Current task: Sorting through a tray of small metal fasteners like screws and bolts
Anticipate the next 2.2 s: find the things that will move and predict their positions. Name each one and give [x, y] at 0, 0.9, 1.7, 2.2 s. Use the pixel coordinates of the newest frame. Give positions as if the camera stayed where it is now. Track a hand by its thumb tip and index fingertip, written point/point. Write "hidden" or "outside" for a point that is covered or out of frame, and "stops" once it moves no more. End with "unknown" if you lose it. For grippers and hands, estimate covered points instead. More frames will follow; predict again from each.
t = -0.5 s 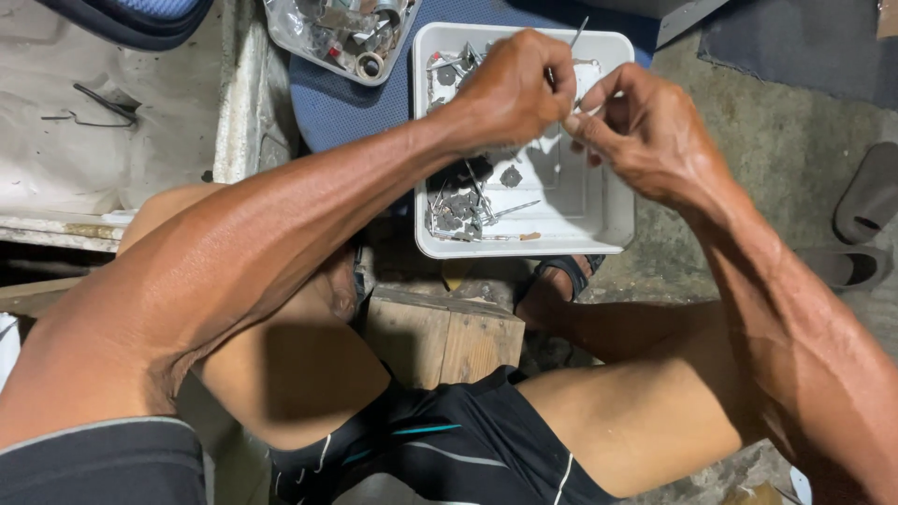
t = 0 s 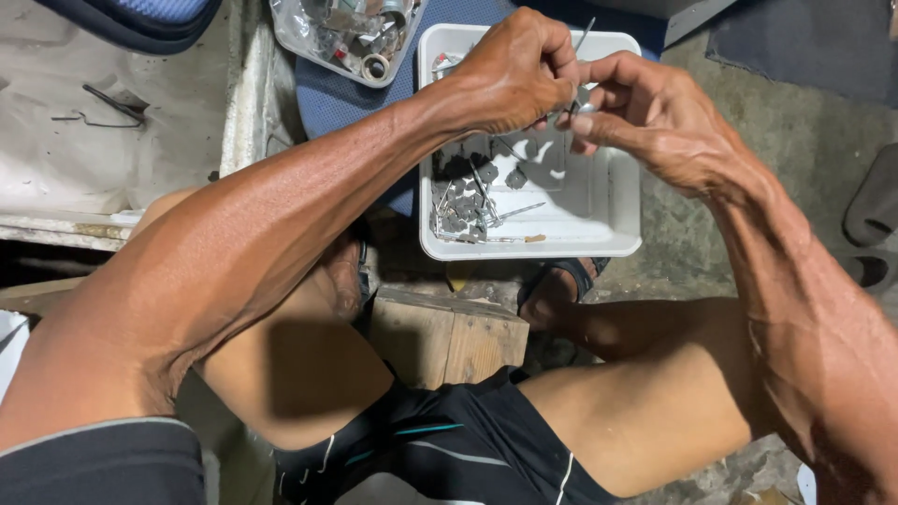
thin metal nail: [567, 112] [565, 113] [534, 117] [536, 129]
left hand: [560, 88]/[568, 94] [572, 100]/[564, 107] [492, 139]/[489, 162] [519, 118]/[514, 121]
right hand: [573, 127]/[565, 89] [559, 118]/[581, 90] [558, 124]/[560, 123] [554, 149]/[548, 157]

